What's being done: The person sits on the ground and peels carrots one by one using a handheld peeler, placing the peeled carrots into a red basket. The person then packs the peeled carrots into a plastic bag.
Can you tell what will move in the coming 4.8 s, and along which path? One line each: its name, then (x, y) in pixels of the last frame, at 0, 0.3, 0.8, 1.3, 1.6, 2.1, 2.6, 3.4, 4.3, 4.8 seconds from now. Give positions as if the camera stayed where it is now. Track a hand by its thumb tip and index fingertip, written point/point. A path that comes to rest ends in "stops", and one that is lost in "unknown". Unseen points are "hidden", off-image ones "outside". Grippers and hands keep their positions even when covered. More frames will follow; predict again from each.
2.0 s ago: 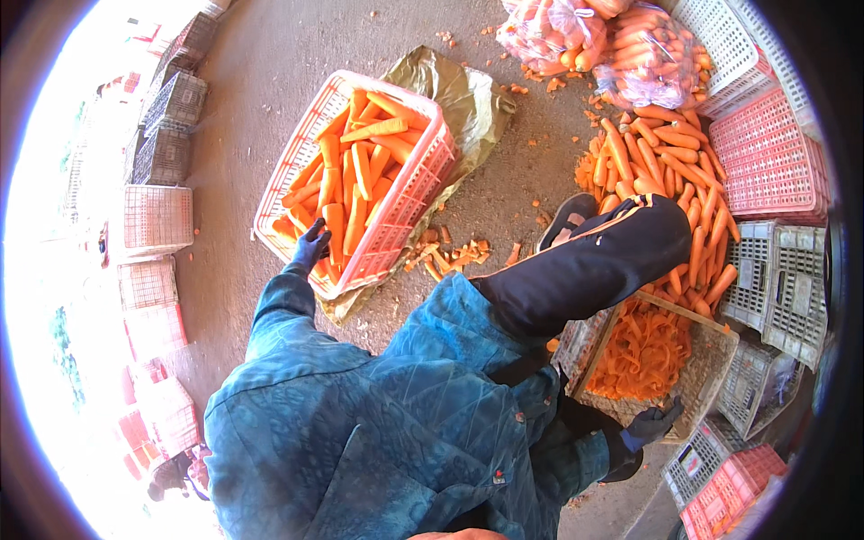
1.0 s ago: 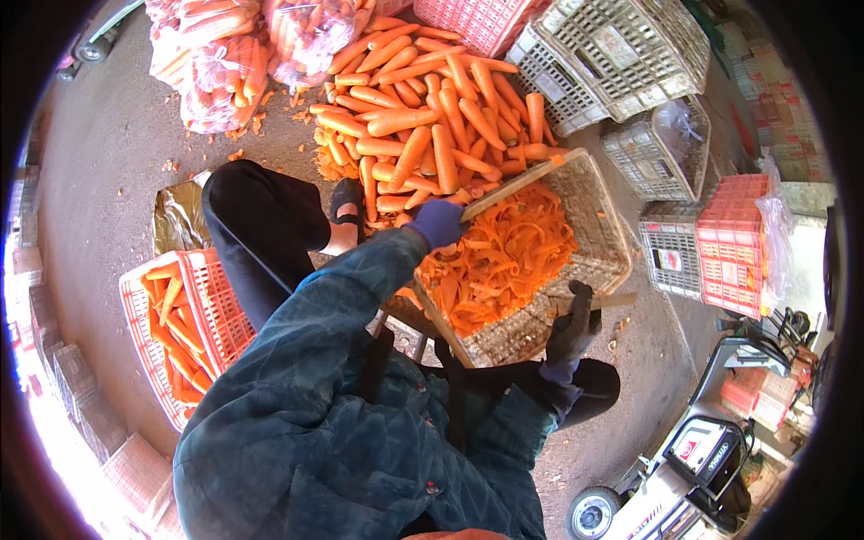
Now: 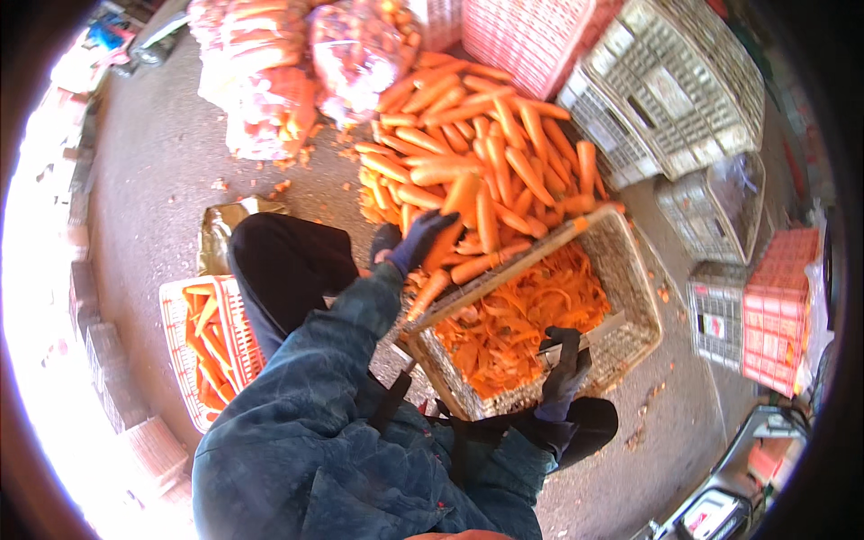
beige basket of carrot peels: (533, 317) (533, 317) (530, 323) (543, 301) (531, 296) (504, 238) stops
metal peeling knife: (589, 337) (581, 331) (640, 390) (577, 369) (539, 362) (483, 252) outside (269, 85) (284, 46) outside
clear plastic carrot bag: (263, 34) (263, 34) (263, 34) (263, 34) (263, 34) (263, 34) (263, 34) (280, 50) (271, 33) (272, 31)
left hand: (451, 225)/(453, 213) (474, 218)/(466, 198) (488, 280)/(501, 262) (464, 312)/(469, 291) (456, 312)/(458, 295) (236, 217)/(247, 211) (230, 139)/(243, 147) outside/(261, 9) (283, 2)/(285, 0) (281, 6)/(281, 6)
right hand: (571, 336)/(552, 333) (562, 334)/(553, 329) (621, 386)/(614, 380) (564, 372)/(550, 377) (541, 350)/(527, 353) (416, 278)/(423, 300) outside/(187, 34) (241, 89)/(243, 112) (266, 46)/(265, 68) outside

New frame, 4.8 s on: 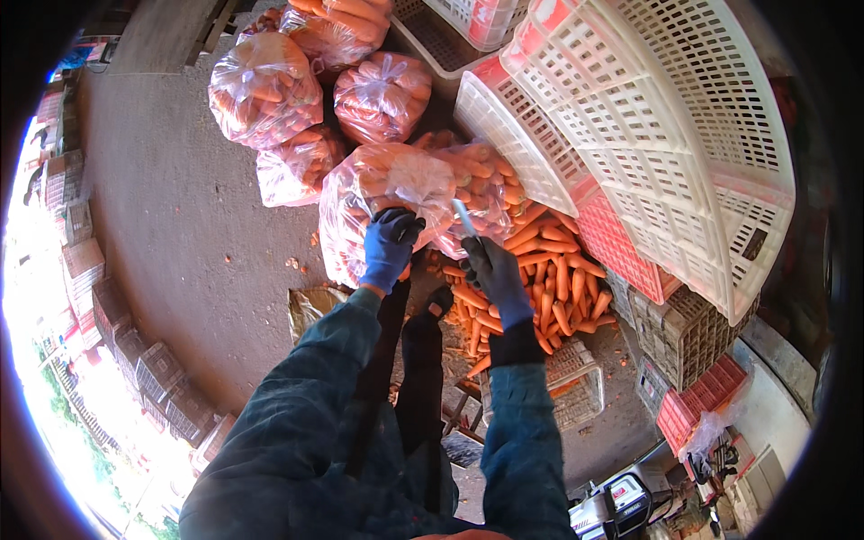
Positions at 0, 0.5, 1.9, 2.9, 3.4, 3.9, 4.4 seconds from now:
metal peeling knife: (467, 223) (447, 220) (410, 263) (420, 245) (434, 259) (446, 270) (467, 292)
left hand: (417, 226)/(414, 220) (416, 243)/(415, 234) (392, 275)/(390, 272) (393, 280)/(386, 278) (400, 301)/(398, 294) (403, 262)/(399, 237) (417, 212)/(420, 191)
right hand: (468, 246)/(467, 252) (456, 230)/(462, 248) (416, 273)/(422, 301) (420, 249)/(435, 253) (479, 271)/(487, 264) (449, 285)/(457, 295) (468, 317)/(463, 316)

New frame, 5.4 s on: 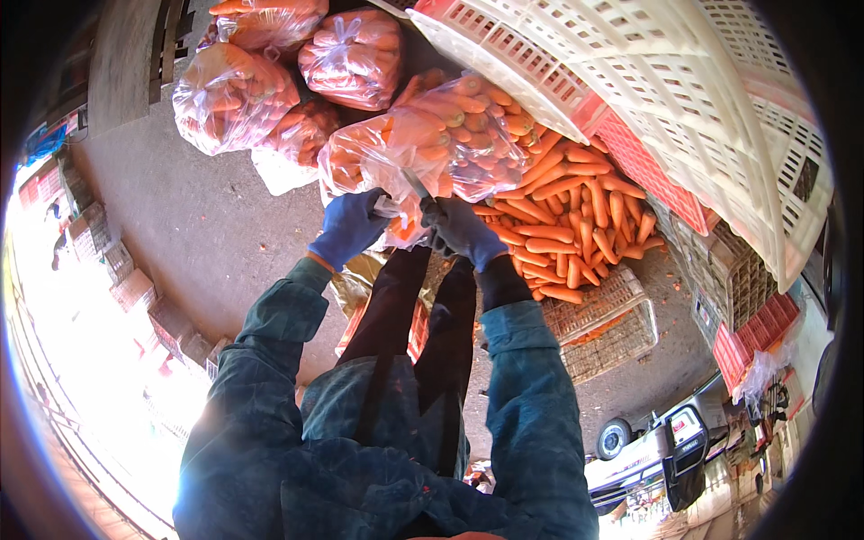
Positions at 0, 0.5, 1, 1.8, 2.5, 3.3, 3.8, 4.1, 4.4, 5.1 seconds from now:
metal peeling knife: (420, 189) (413, 221) (588, 264) (383, 231) (503, 277) hidden hidden hidden hidden hidden
clear plastic carrot bag: (387, 165) (386, 171) (383, 172) (391, 172) (406, 208) (500, 232) (472, 259) (456, 252) (459, 256) (539, 297)
small piece of thin plastic: hidden (434, 183) (519, 212) (519, 212) (519, 212) hidden hidden hidden hidden hidden
left hand: (392, 210)/(386, 205) (373, 244)/(374, 238) (367, 240)/(367, 232) (289, 221)/(295, 209) (316, 198)/(323, 186) (507, 268)/(510, 254) (436, 238)/(442, 241) (407, 226)/(413, 228) (412, 221)/(417, 223) (530, 287)/(535, 292)
right hand: (424, 202)/(427, 224) (417, 235)/(417, 250) (564, 261)/(562, 253) (370, 250)/(366, 237) (483, 288)/(472, 277) (542, 284)/(543, 277) (499, 295)/(499, 287) (495, 284)/(495, 277) (496, 292)/(499, 283) (560, 334)/(571, 325)

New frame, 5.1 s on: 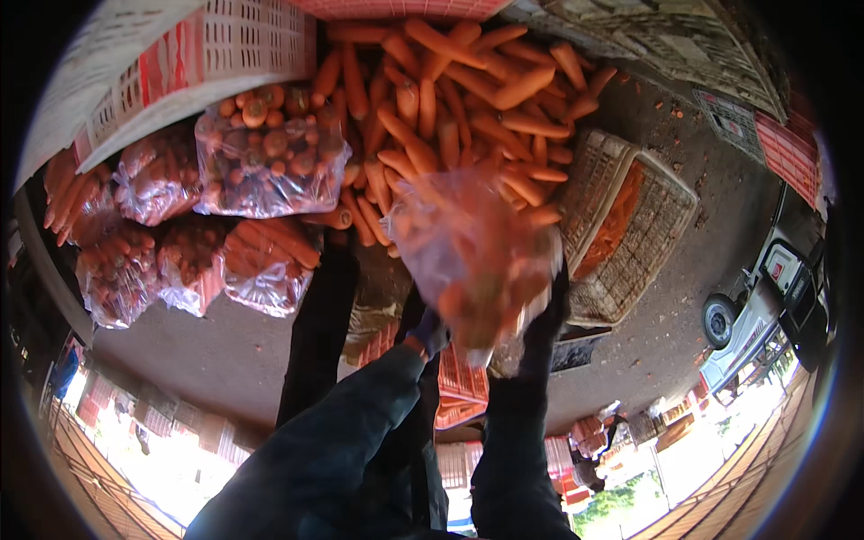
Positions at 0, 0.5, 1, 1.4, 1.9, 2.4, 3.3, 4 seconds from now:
metal peeling knife: hidden hidden hidden (554, 207) (595, 304) (617, 383) (577, 382) hidden
clear plastic carrot bag: (475, 256) (470, 173) (471, 172) (479, 186) (630, 212) (574, 249) (546, 264) (522, 265)
left hand: (450, 253)/(466, 252) (427, 215)/(430, 211) (439, 193)/(442, 198) (423, 198)/(430, 198) (409, 196)/(410, 191) (488, 243)/(482, 213) (445, 184)/(436, 186) (446, 332)/(454, 322)
right hand: (540, 284)/(550, 262) (478, 206)/(485, 185) (487, 168)/(490, 165) (510, 226)/(519, 208) (667, 344)/(684, 354) (574, 382)/(601, 371) (532, 382)/(553, 378) (490, 383)/(502, 378)

